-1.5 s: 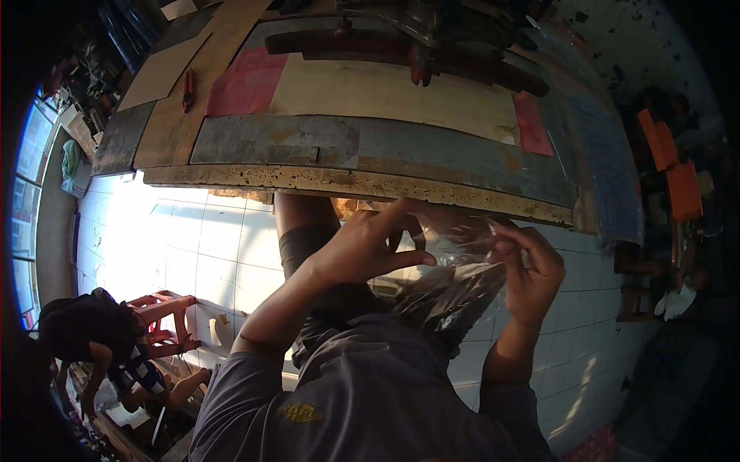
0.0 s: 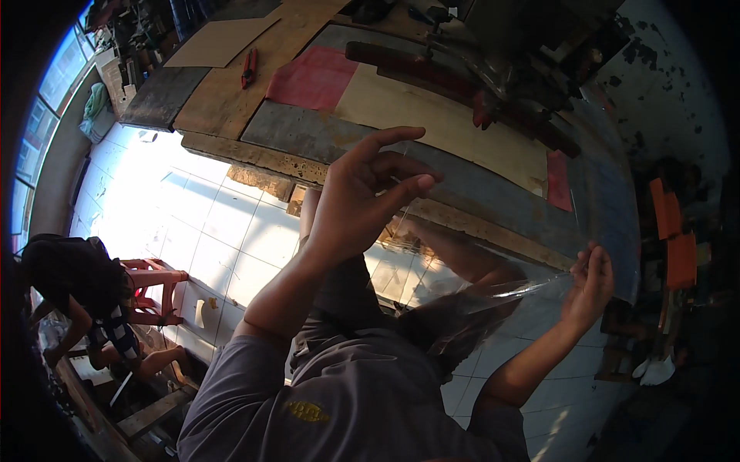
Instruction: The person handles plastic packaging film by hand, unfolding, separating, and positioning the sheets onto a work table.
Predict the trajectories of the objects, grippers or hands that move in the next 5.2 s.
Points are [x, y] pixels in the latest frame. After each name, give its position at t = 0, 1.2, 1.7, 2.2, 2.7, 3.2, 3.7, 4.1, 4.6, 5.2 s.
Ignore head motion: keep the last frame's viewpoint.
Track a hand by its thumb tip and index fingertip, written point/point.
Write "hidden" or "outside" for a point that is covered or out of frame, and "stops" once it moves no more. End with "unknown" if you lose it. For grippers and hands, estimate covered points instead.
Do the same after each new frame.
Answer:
clear plastic film sheet: [491, 243] [486, 243] [505, 262] [568, 273] [567, 283] [475, 287] [446, 306] [416, 339] [453, 298] [471, 292]
left hand: [428, 182]/[414, 131] [396, 142]/[395, 121] [420, 153]/[418, 120] [455, 330]/[467, 247] [495, 344]/[515, 249] [322, 279]/[376, 308] [442, 383]/[449, 379] [462, 405]/[465, 402] [486, 283]/[495, 283] [487, 287]/[490, 279]
right hand: [596, 252]/[591, 245] [585, 249]/[572, 246] [625, 282]/[617, 272] [663, 351]/[675, 333] [660, 311]/[669, 310] [609, 306]/[615, 307] [497, 318]/[508, 303] [462, 354]/[438, 338] [473, 314]/[490, 305] [518, 336]/[528, 284]

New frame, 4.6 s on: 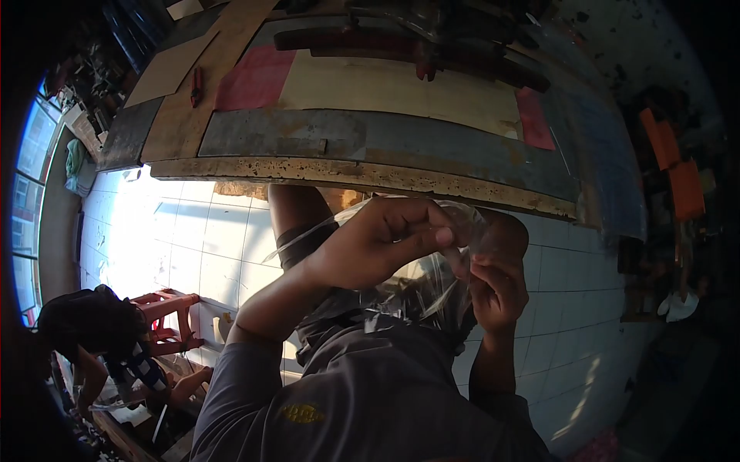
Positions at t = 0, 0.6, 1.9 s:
clear plastic film sheet: [422, 266] [440, 257] [442, 252]
left hand: [446, 243]/[460, 242] [457, 247]/[459, 238] [442, 253]/[447, 208]
right hand: [456, 279]/[471, 267] [501, 299]/[507, 236] [477, 231]/[480, 226]

